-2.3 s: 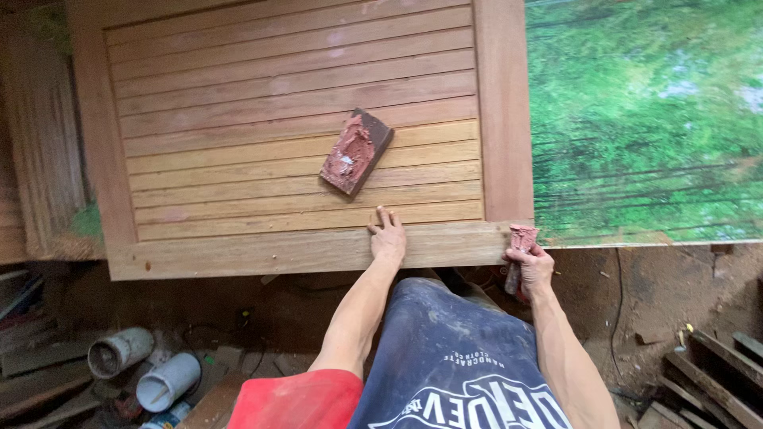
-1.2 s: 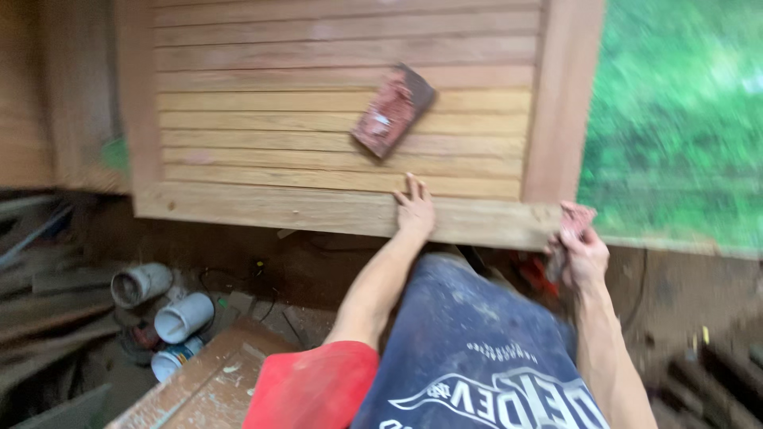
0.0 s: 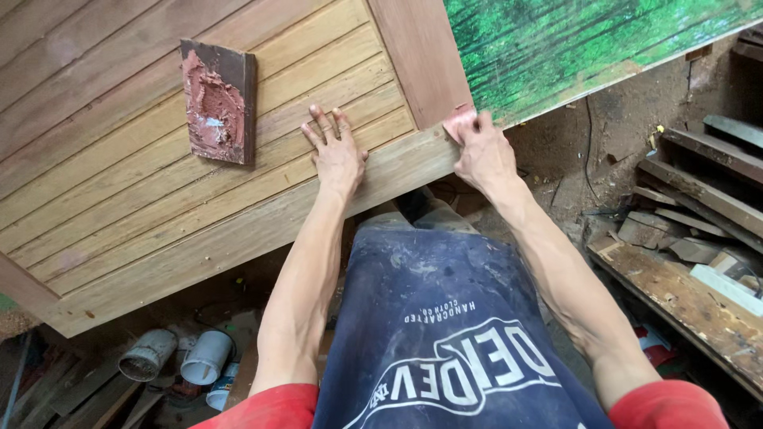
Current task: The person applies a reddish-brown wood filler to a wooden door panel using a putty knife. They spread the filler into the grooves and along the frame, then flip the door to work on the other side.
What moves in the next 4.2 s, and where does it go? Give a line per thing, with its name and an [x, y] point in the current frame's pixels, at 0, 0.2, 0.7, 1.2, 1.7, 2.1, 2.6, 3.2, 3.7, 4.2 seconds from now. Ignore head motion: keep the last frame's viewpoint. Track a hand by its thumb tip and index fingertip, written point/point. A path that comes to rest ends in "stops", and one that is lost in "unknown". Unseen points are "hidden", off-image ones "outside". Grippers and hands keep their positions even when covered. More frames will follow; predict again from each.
putty knife: [465, 131] [472, 122] [463, 124] [464, 122] [430, 144] [471, 133] [463, 118] [426, 144] [442, 136] [502, 135]
right hand: [468, 149]/[464, 128] [473, 142]/[470, 124] [464, 146]/[461, 128] [454, 131]/[452, 118] [425, 147]/[420, 139] [471, 150]/[468, 134] [463, 141]/[459, 122] [424, 128]/[422, 132] [436, 120]/[437, 142] [501, 136]/[502, 116]

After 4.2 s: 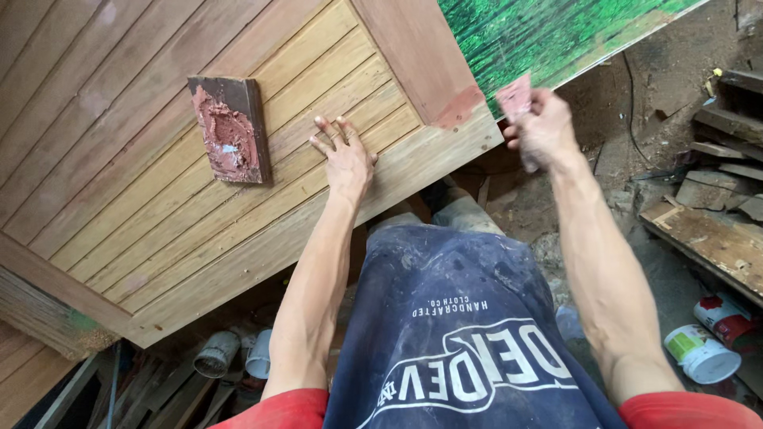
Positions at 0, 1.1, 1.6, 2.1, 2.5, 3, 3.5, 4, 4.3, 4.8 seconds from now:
putty knife: [520, 116] [458, 185] [483, 170] [464, 196] [528, 114] [513, 92] [511, 84] [515, 110] [487, 107] [483, 102]
left hand: [375, 156]/[341, 119] [388, 173]/[353, 132] [387, 168]/[354, 127] [386, 155]/[354, 116] [433, 9]/outside outside outside [435, 1]/outside outside [409, 20]/outside
right hand: [517, 117]/[518, 95] [451, 202]/[459, 180] [473, 189]/[470, 160] [456, 197]/[448, 168] [526, 119]/[514, 85] [515, 89]/[496, 69] [533, 88]/[501, 70] [548, 117]/[507, 108] [505, 126]/[489, 99] [479, 129]/[469, 95]

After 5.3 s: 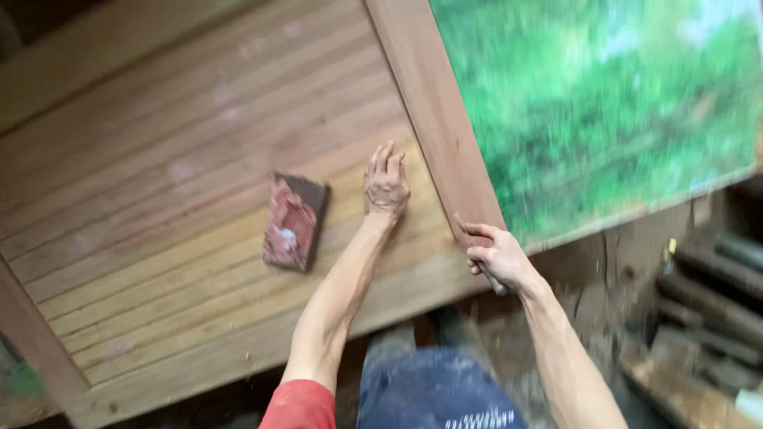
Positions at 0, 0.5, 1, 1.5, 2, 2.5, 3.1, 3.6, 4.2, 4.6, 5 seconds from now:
putty knife: [477, 250] [412, 4] outside outside outside outside outside outside outside outside outside
left hand: [400, 166]/[399, 156] [397, 105]/[377, 80] [402, 96]/[381, 70] stops
right hand: [471, 254]/[460, 229] [411, 17]/outside outside outside outside outside outside outside outside outside outside

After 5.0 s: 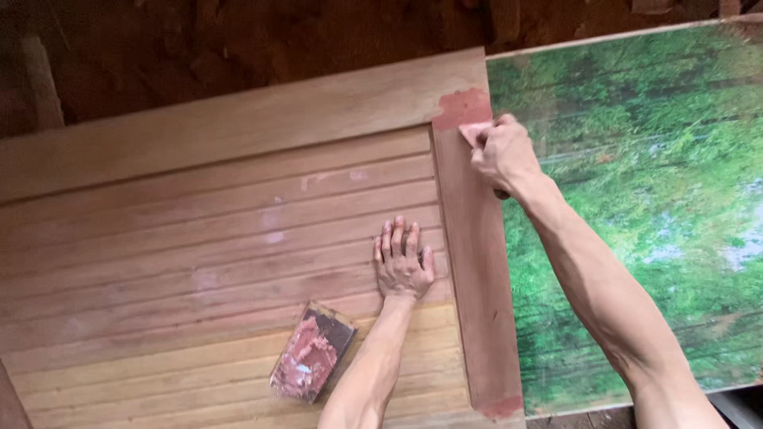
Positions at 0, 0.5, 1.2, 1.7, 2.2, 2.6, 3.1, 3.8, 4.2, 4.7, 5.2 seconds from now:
putty knife: [480, 142] [456, 148] [466, 109] [534, 122] [496, 260] [470, 297] [459, 308] [529, 289] [533, 265] [528, 139] [519, 130]
left hand: [428, 251]/[414, 224] [428, 250]/[414, 223] [427, 247]/[413, 221] [425, 246]/[411, 221] [414, 244]/[400, 217] [420, 250]/[409, 226] [424, 249]/[411, 225] [429, 249]/[418, 225] [434, 230]/[428, 219] [494, 184]/[482, 168] [495, 181]/[485, 165]
right hand: [480, 141]/[475, 138] [449, 145]/[448, 139] [472, 124]/[455, 122] [535, 140]/[518, 130] [483, 261]/[503, 251] [475, 291]/[480, 286] [467, 301]/[462, 303] [538, 286]/[524, 282] [540, 260]/[526, 252] [527, 146]/[521, 133] [536, 155]/[521, 134]

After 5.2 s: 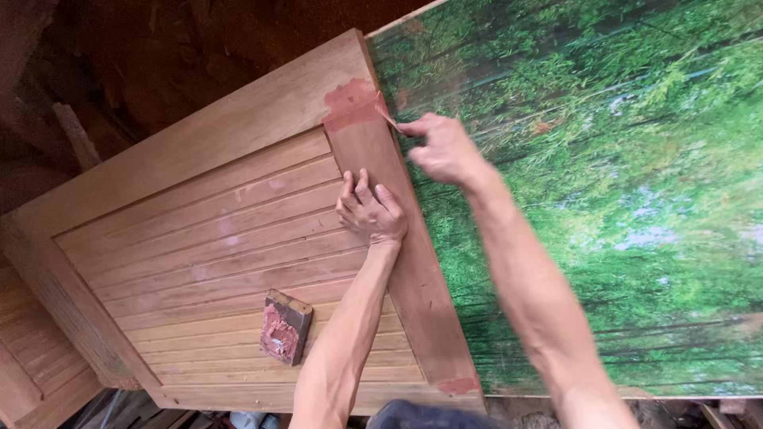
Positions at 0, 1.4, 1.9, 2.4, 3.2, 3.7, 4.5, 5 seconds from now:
putty knife: [396, 124] [399, 122] [371, 128] [364, 128] [328, 153] [391, 133] [392, 376] [266, 364]
wooden block with reddish filler: [285, 328] [285, 328] [285, 328] [285, 328] [285, 328] [285, 328] [262, 335] [247, 338]
left hand: [380, 186]/[363, 170] [365, 190]/[361, 177] [361, 194]/[353, 179] [354, 193]/[347, 180] [352, 199]/[342, 190] [345, 190]/[339, 189] [261, 357]/[223, 347] [280, 351]/[236, 344]
right hand: [418, 152]/[404, 126] [401, 147]/[391, 115] [386, 157]/[371, 124] [369, 157]/[359, 125] [332, 172]/[331, 159] [390, 147]/[382, 135] [388, 377]/[393, 355] [270, 373]/[264, 362]

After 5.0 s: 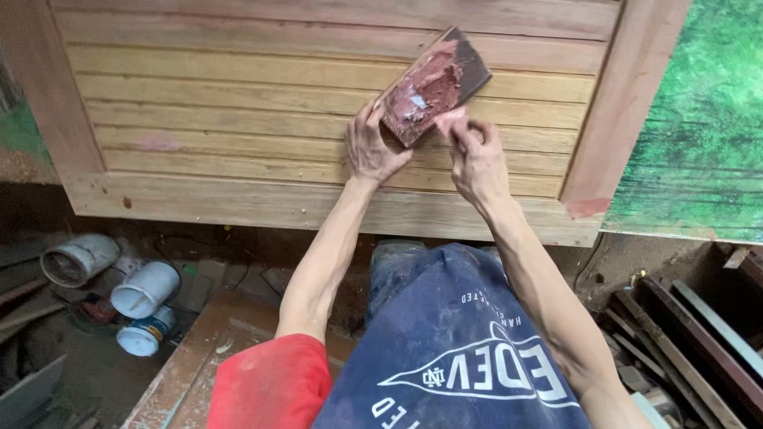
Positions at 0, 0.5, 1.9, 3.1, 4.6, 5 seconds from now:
putty knife: [455, 129] [436, 138] [285, 305] [89, 203] [88, 208] [142, 229]
wooden block with reddish filler: [432, 87] [397, 92] [345, 204] hidden hidden hidden
left hand: [407, 147]/[380, 104] [400, 140]/[363, 91] [249, 250]/[245, 226] [78, 155]/[65, 125] [80, 164]/[75, 135] [88, 175]/[76, 153]
right hand: [455, 144]/[454, 125] [436, 150]/[437, 135] [282, 304]/[288, 286] [91, 217]/[85, 197] [78, 221]/[79, 201] [139, 240]/[138, 223]

